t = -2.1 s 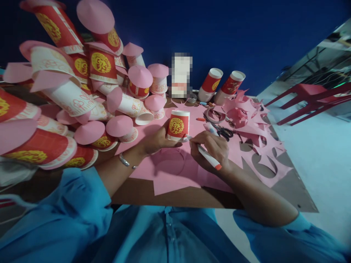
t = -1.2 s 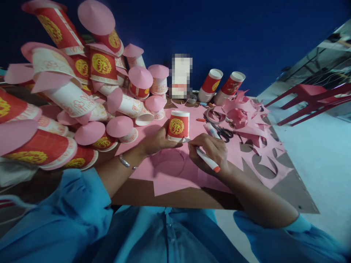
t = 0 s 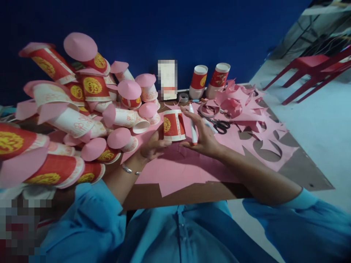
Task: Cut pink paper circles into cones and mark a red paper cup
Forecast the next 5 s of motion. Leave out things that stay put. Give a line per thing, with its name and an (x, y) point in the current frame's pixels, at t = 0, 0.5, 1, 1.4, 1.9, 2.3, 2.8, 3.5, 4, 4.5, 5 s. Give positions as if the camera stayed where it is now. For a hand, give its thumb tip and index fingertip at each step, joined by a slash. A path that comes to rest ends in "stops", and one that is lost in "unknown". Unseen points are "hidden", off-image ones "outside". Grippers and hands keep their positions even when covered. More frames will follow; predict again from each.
red paper cup with gold emblem: (174, 126) (176, 126) (176, 127) (170, 123) (171, 124) (171, 124) (169, 120) (172, 122) (171, 127) stops
white marker with red end: (194, 126) (195, 124) (194, 125) (196, 125) (204, 155) (203, 157) (203, 157) (206, 154) (205, 156) (203, 158) (201, 157)
left hand: (173, 142)/(178, 122) (177, 143)/(176, 121) (176, 145)/(180, 125) (176, 139)/(173, 121) (177, 140)/(173, 120) (177, 141)/(174, 119) (171, 137)/(172, 116) (170, 139)/(176, 119) (178, 145)/(176, 123) stops
right hand: (177, 145)/(182, 113) (176, 144)/(185, 112) (178, 146)/(184, 111) (182, 138)/(186, 111) (186, 147)/(181, 142) (185, 148)/(183, 146) (187, 147)/(183, 147) (187, 145)/(185, 144) (186, 147)/(184, 149) stops

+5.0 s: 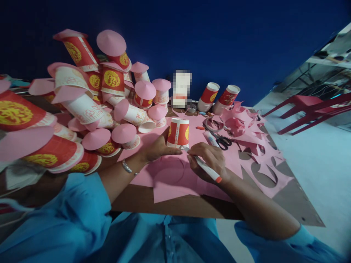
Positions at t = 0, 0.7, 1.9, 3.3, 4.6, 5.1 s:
right hand: (190, 153)/(188, 156) (192, 154)/(188, 157) (192, 151)/(189, 155) (192, 154)/(188, 147) (192, 153)/(191, 157) (191, 152)/(188, 156)

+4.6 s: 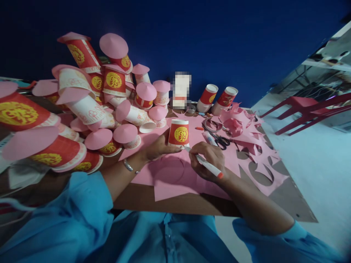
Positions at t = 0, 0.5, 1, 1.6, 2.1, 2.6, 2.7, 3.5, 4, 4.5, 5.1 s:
white marker with red end: (207, 164) (205, 164) (205, 163) (207, 166) (207, 166) (205, 167) (203, 166) (204, 164) (209, 153) (210, 162) (208, 163)
left hand: (183, 150)/(183, 130) (183, 150)/(184, 131) (185, 150)/(185, 130) (183, 150)/(183, 129) (183, 148)/(184, 127) (183, 150)/(183, 129) (183, 149)/(183, 130) (183, 149)/(183, 129) (182, 143)/(186, 131) (182, 147)/(183, 128) (181, 148)/(183, 128)
right hand: (192, 152)/(191, 156) (191, 151)/(188, 155) (192, 149)/(190, 154) (192, 152)/(190, 156) (190, 154)/(188, 154) (189, 152)/(186, 155) (189, 152)/(186, 155) (190, 154)/(188, 157) (196, 145)/(194, 137) (193, 151)/(190, 146) (191, 152)/(190, 153)

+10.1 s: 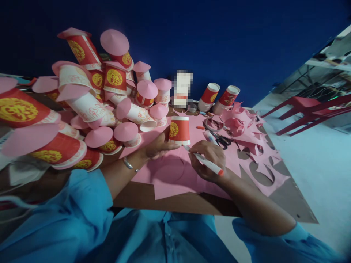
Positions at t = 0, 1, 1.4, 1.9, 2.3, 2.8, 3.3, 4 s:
white marker with red end: (207, 163) (207, 161) (210, 163) (206, 161) (205, 162) (212, 161) (207, 155) (209, 160)
right hand: (192, 153)/(189, 154) (192, 150)/(190, 154) (194, 151)/(192, 155) (191, 150)/(190, 154) (191, 152)/(189, 155) (194, 152)/(193, 154) (192, 147)/(191, 144) (193, 150)/(191, 153)

